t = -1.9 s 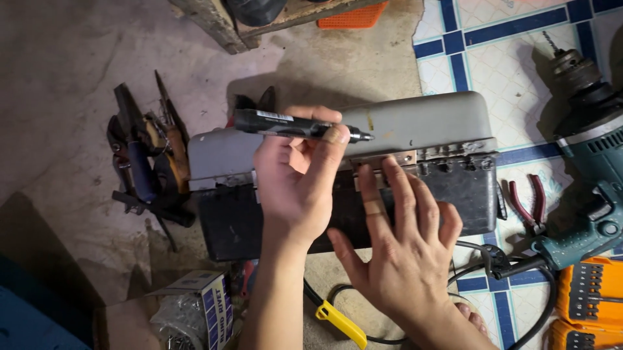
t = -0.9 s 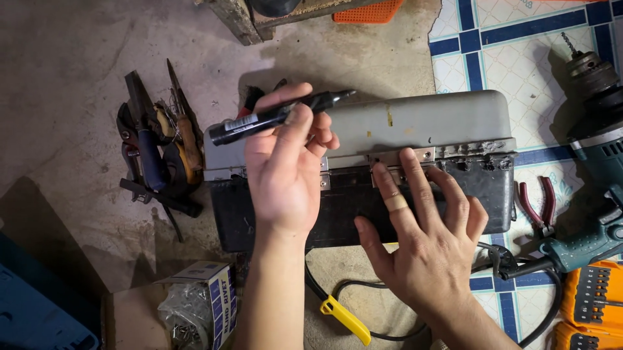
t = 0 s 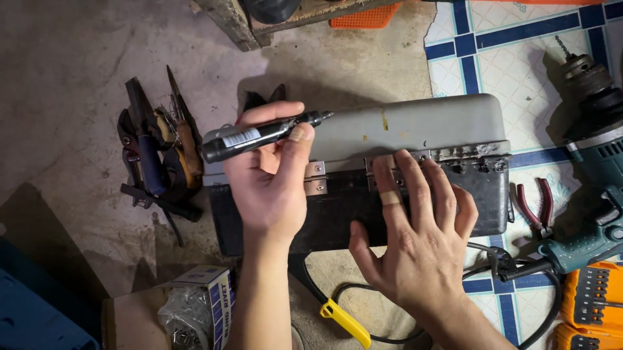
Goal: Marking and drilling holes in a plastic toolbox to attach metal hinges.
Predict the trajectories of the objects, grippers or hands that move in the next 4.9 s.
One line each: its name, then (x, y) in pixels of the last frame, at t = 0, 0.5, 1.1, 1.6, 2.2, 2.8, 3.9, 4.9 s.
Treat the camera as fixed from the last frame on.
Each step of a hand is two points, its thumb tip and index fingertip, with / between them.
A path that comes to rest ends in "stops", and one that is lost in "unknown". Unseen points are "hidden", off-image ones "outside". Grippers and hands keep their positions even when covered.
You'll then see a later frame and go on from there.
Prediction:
right hand: (356, 225)/(383, 160) (377, 201)/(383, 156) (377, 191)/(378, 158) (374, 192)/(376, 159) (377, 189)/(376, 156) stops

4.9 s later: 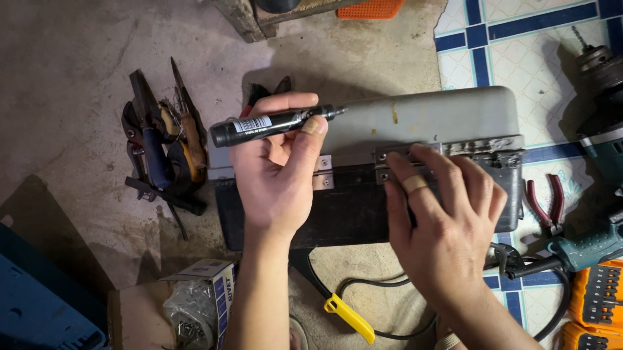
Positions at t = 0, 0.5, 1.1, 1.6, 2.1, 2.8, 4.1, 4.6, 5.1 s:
black marker pen: (274, 123) (440, 77) (444, 100) (461, 131) (437, 150) (403, 83) (455, 76) (371, 69) (324, 161)
loose metal hinge: (407, 163) hidden hidden hidden hidden (389, 172) (383, 199) (391, 192) (394, 201)
left hand: (323, 124)/(312, 108) (477, 118)/(459, 108) (471, 127)/(459, 112) (482, 138)/(476, 124) (461, 149)/(477, 124) (446, 105)/(442, 91) (466, 117)/(461, 109) (433, 90)/(425, 87) (385, 163)/(378, 156)
right hand: (391, 186)/(395, 157) (375, 207)/(403, 171) (372, 210)/(404, 163) (379, 210)/(407, 159) (379, 208)/(407, 161) (381, 208)/(400, 182) (379, 210)/(401, 192) (384, 220)/(403, 194) (404, 237)/(396, 211)

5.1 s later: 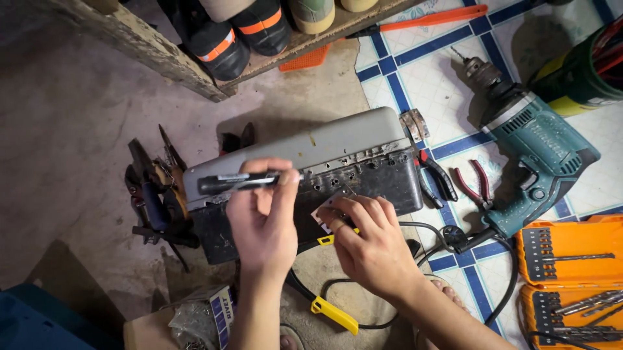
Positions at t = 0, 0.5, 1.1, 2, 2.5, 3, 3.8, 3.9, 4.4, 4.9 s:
black marker pen: (248, 181) (281, 251) (340, 317) (344, 273) (339, 281) (337, 279) (339, 278) (340, 278) (343, 280) (345, 266)
loose metal hinge: (333, 210) (341, 219) stops
left hand: (293, 175)/(289, 172) (312, 243)/(310, 246) (354, 324)/(342, 320) (356, 283)/(347, 276) (358, 280)/(352, 291) (354, 272)/(352, 281) (356, 270)/(354, 279) (357, 270)/(354, 280) (361, 273)/(358, 279) (358, 257)/(359, 266)
right hand: (337, 234)/(321, 212) (353, 244)/(342, 224) (393, 332)/(388, 314) (414, 282)/(410, 269) (399, 277)/(393, 262) (398, 273)/(393, 258) (435, 307)/(427, 293) (437, 305)/(428, 290) (440, 297)/(440, 280) (508, 200)/(519, 181)

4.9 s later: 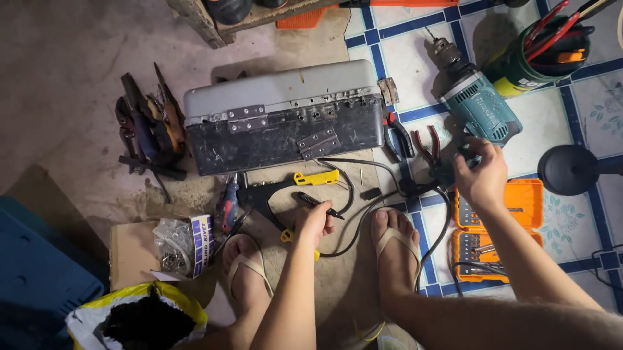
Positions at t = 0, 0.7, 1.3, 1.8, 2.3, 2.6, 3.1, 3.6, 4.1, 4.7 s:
black marker pen: (319, 205) (322, 195) (392, 200) (423, 196) (547, 225) (538, 255) (534, 236) (514, 257) (514, 257) hidden
black marker cap: (370, 194) (393, 191) (430, 186) (457, 200) hidden hidden hidden hidden hidden hidden
teal corded electric drill: (481, 109) (481, 109) (481, 109) (481, 109) (481, 109) (481, 109) (498, 135) (481, 140) (518, 199) (244, 36)
left hand: (331, 204)/(330, 211) (303, 173)/(334, 188) (367, 164)/(412, 184) (430, 149)/(448, 194) (589, 192)/(558, 168) (548, 236)/(531, 226) (497, 211)/(482, 179) (497, 202)/(476, 169) (543, 316)/(488, 236) unknown
right hand: (459, 154)/(470, 140) (388, 192)/(385, 173) (463, 190)/(456, 178) (497, 205)/(482, 203) (530, 250)/(516, 238) (530, 280)/(526, 276) (526, 244)/(525, 254) (549, 164)/(522, 166) (604, 186)/(553, 209) (261, 194)/outside

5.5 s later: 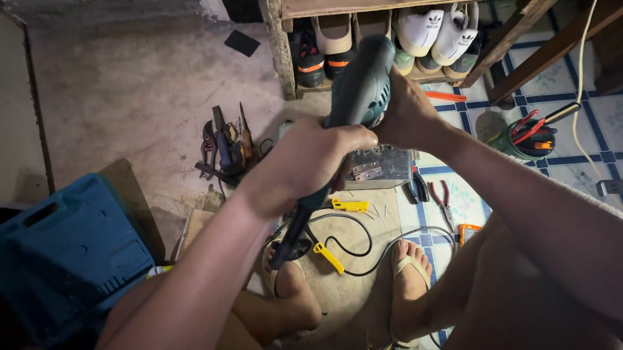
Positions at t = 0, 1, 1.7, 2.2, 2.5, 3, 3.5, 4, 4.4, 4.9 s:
teal corded electric drill: (358, 95) (362, 93) (326, 82) (323, 72) (327, 76) (345, 88) (346, 95) (345, 94) (351, 94) (344, 95)
left hand: (373, 137)/(359, 165) (375, 142)/(362, 156) (343, 124)/(328, 143) (343, 118)/(335, 142) (344, 118)/(327, 135) (327, 132)/(297, 156) (323, 120)/(300, 146) (318, 125)/(289, 136) (329, 127)/(298, 138) (315, 131)/(287, 119)
right hand: (353, 133)/(366, 64) (360, 145)/(381, 75) (327, 137)/(355, 52) (325, 128)/(355, 59) (330, 140)/(354, 61) (340, 137)/(347, 70) (346, 133)/(338, 83) (337, 137)/(341, 75) (333, 139)/(338, 77) (331, 141)/(332, 87)

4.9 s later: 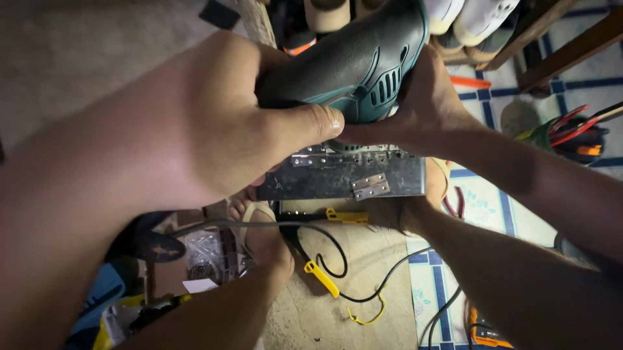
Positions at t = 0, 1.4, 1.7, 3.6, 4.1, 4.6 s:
teal corded electric drill: (355, 70) (349, 157) (342, 169) hidden hidden (238, 173)
grey and black plastic toolbox: (339, 172) (339, 172) (339, 172) (346, 99) (344, 89) (347, 95)
left hand: (321, 131)/(280, 106) (343, 259)/(323, 209) (339, 261)/(324, 244) unknown
right hand: (340, 137)/(347, 60) (357, 205)/(349, 110) (353, 219)/(331, 109) (368, 109)/(358, 111) (376, 110)/(364, 118) (334, 161)/(336, 156)

